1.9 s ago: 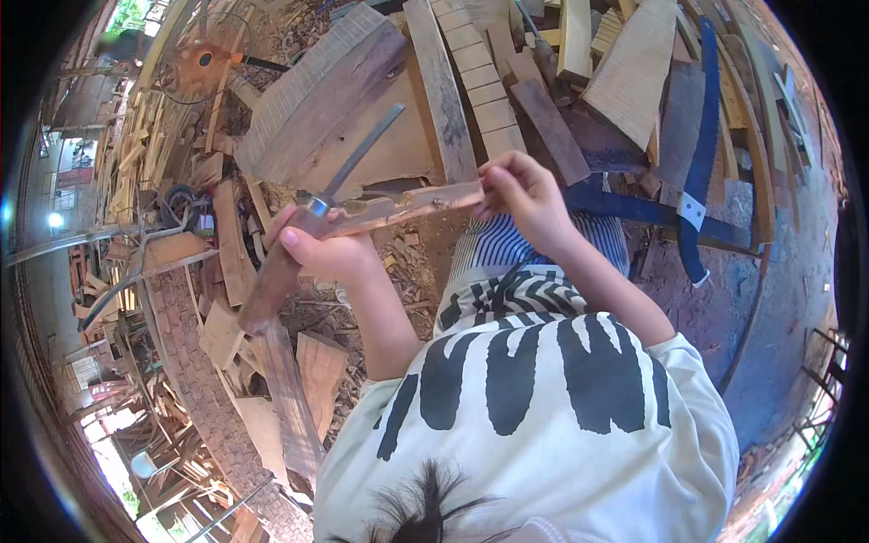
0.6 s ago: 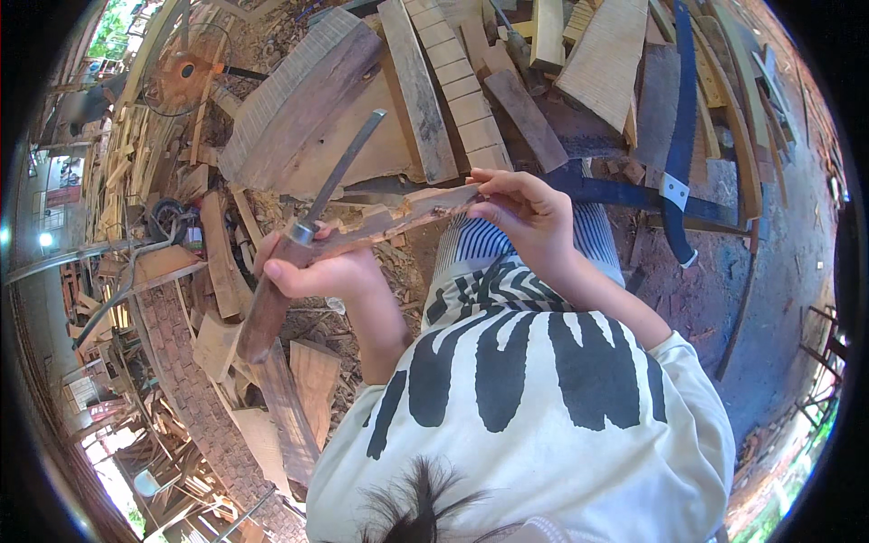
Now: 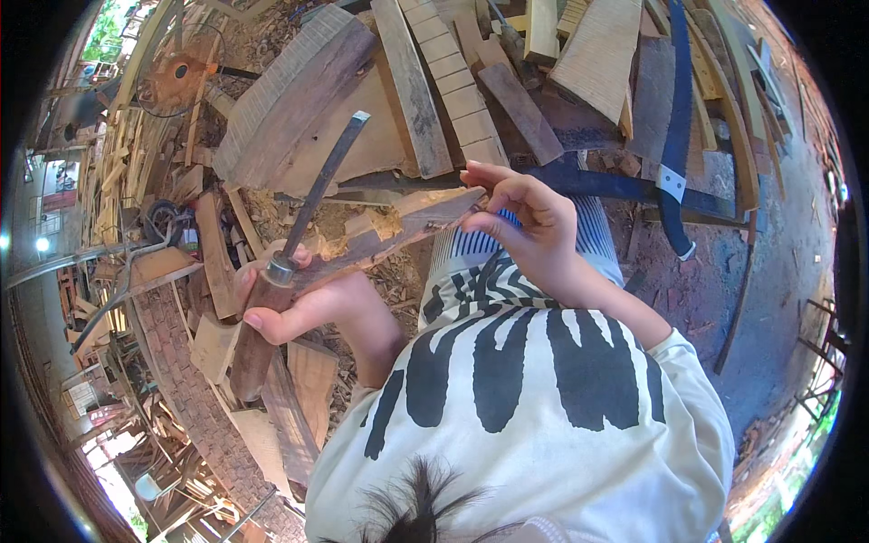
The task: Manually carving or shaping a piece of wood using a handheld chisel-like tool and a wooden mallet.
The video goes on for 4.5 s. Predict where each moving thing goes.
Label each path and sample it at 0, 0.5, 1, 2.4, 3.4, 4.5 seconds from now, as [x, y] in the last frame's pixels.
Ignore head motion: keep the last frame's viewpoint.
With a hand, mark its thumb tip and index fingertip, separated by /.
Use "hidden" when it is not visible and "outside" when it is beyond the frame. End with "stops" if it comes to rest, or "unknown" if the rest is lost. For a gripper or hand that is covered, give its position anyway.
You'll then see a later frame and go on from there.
wood-handled chisel: [273, 288] [295, 277] [349, 185] [294, 168] [298, 179] [416, 78]
notched carved wood piece: [380, 236] [380, 228] hidden [384, 157] stops
left hand: [234, 322]/[248, 270] [270, 306]/[264, 273] [356, 149]/[336, 150] [317, 132]/[298, 131] [322, 141]/[310, 141] [332, 85]/[354, 96]
right hand: [466, 228]/[482, 203] [463, 212]/[466, 195] [547, 505]/[508, 523] [589, 499]/[538, 505] [541, 411]/[470, 339] [388, 46]/[402, 36]

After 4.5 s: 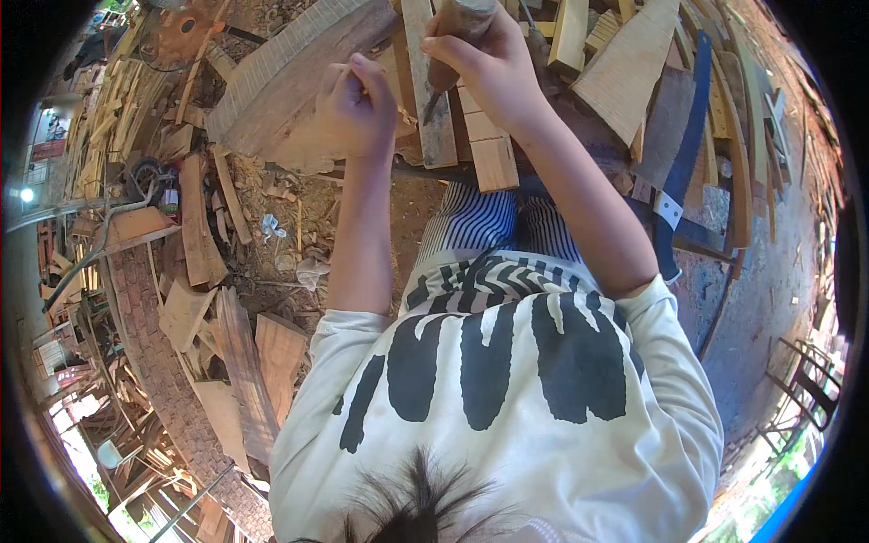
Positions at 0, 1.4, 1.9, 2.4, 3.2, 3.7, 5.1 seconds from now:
wood-handled chisel: [445, 65] [362, 22] [380, 65] [284, 107] [349, 57] [383, 36] [336, 46]
left hand: [352, 58]/[371, 73] [400, 73]/[381, 60] [414, 82]/[387, 80] [323, 92]/[310, 97] [381, 61]/[309, 56] [338, 59]/[303, 55] [341, 79]/[332, 65]
right hand: [422, 28]/[439, 20] [303, 76]/[333, 5] [511, 100]/[523, 93] [522, 153]/[531, 130] outside [353, 3]/[375, 11] [301, 58]/[309, 47]

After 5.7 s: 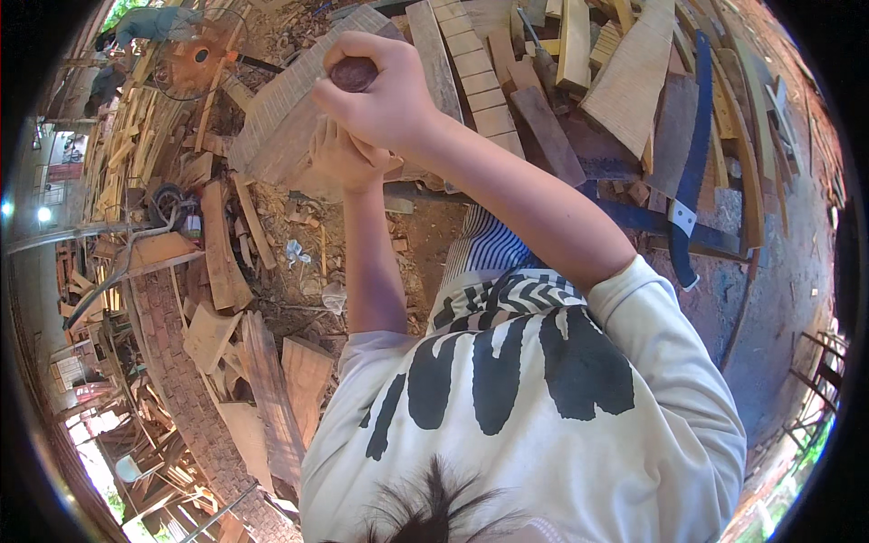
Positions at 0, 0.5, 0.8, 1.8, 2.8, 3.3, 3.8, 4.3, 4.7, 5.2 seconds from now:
wood-handled chisel: [353, 76] [318, 98] [340, 110] [370, 127] [356, 99] [360, 105] [364, 99] [369, 101] [359, 95] [365, 109]
dark wooden block mallet: [547, 134] [547, 134] [547, 134] [501, 20] [359, 43] [310, 90] [324, 71] [330, 71] [306, 70] [352, 73]
left hand: [358, 116]/[359, 110] [377, 115]/[345, 109] [375, 109]/[349, 116] [393, 127]/[373, 139] [387, 98]/[373, 115] [386, 99]/[372, 115] [390, 99]/[372, 122] [392, 100]/[373, 123] [388, 100]/[367, 113] [389, 103]/[368, 122]
right hand: [316, 89]/[326, 73] [291, 136]/[309, 85] [499, 120]/[527, 82] [486, 76]/[485, 14] [343, 80]/[369, 40] [320, 71]/[342, 33] [347, 100]/[361, 61] [349, 89]/[376, 64] [313, 66]/[338, 16] [415, 120]/[416, 61]

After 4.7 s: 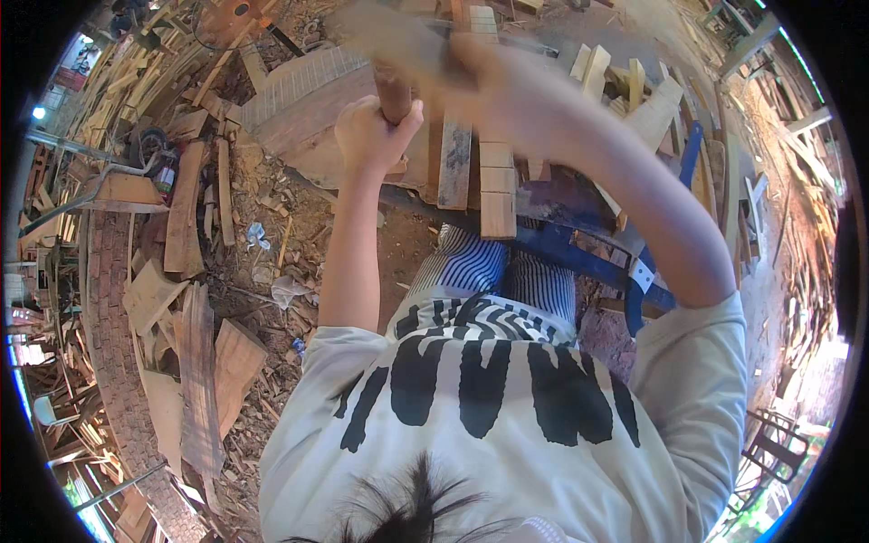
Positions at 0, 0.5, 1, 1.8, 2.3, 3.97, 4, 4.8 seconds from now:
wood-handled chisel: [394, 95] [395, 108] [398, 125] [400, 134] [401, 140] [318, 135] [317, 136] [300, 177]
notched carved wood piece: [395, 170] [395, 170] [395, 170] hidden hidden [350, 161] [349, 162] [356, 206]
dark wooden block mallet: [414, 49] [421, 70] [315, 72] [351, 94] [406, 88] [510, 148] stops
left hand: [418, 108]/[393, 113] [419, 110]/[393, 122] [416, 105]/[389, 84] [427, 130]/[408, 100] [425, 140]/[403, 134] [294, 120]/[291, 93] [294, 122]/[290, 95] [266, 174]/[254, 140]
right hand: [423, 48]/[445, 20] [458, 127]/[470, 81] [336, 114]/[331, 61] [373, 132]/[341, 110] [397, 127]/[388, 89] [377, 162]/[383, 159] [378, 161]/[384, 160] [399, 193]/[405, 173]

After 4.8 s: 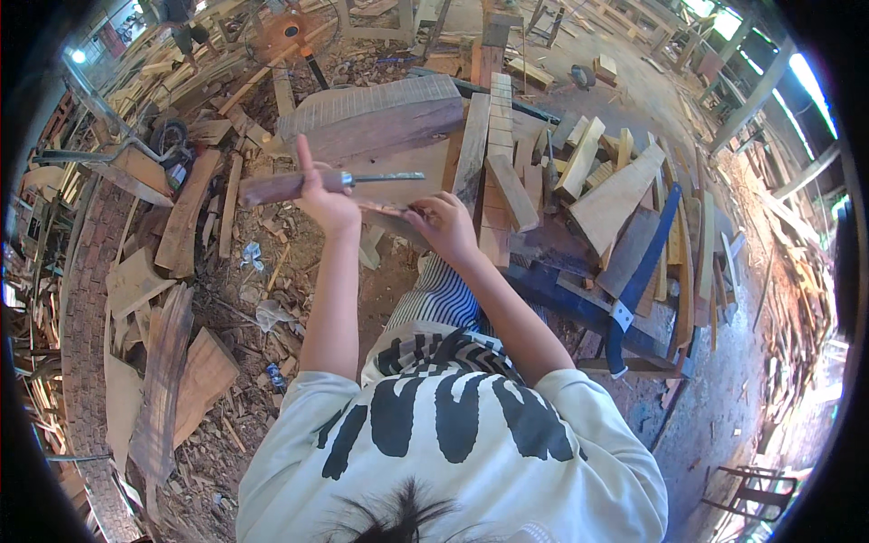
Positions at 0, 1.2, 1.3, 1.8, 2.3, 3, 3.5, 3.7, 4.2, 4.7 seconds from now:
wood-handled chisel: [333, 181] [357, 208] [357, 205] [364, 136] [415, 120] [438, 122] [436, 126] [434, 127] [429, 128] [425, 125]
notched carved wood piece: [380, 210] [410, 242] [413, 243] [400, 169] stops
left hand: [306, 168]/[299, 139] [317, 189]/[345, 155] [319, 189]/[344, 156] [386, 130]/[385, 134] [435, 131]/[419, 134] [416, 139]/[404, 110] [450, 156]/[428, 120] [446, 155]/[427, 124] [441, 156]/[423, 139] [442, 144]/[425, 139]
right hand: [412, 218]/[419, 203] [448, 277]/[441, 251] [449, 274]/[440, 251] [528, 216]/[522, 212] [441, 160]/[461, 132] [462, 53]/[459, 60] [456, 55]/[454, 61] [456, 55]/[454, 59] [442, 53]/[442, 59] [435, 55]/[433, 63]

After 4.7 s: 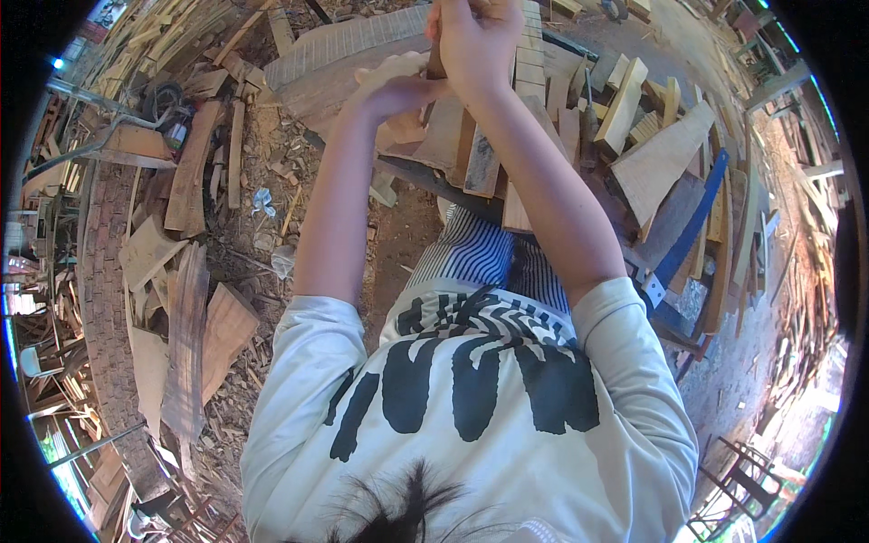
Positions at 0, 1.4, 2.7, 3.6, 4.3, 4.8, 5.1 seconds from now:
wood-handled chisel: [437, 64] [446, 63] [447, 70] [440, 69] [436, 71] [412, 53] [419, 52]
dark wooden block mallet: [546, 144] [546, 144] hidden outside outside [609, 25] [609, 38]
left hand: [460, 85]/[439, 77] [454, 96]/[443, 84] [454, 102]/[441, 97] [448, 102]/[431, 91] [439, 98]/[427, 87] [437, 75]/[423, 78] [447, 72]/[434, 75]
right hand: outside [537, 87]/[559, 81] [611, 19]/[627, 9] [623, 11]/[619, 14] [535, 39]/[554, 29] [638, 68]/[614, 76] [634, 77]/[609, 83]

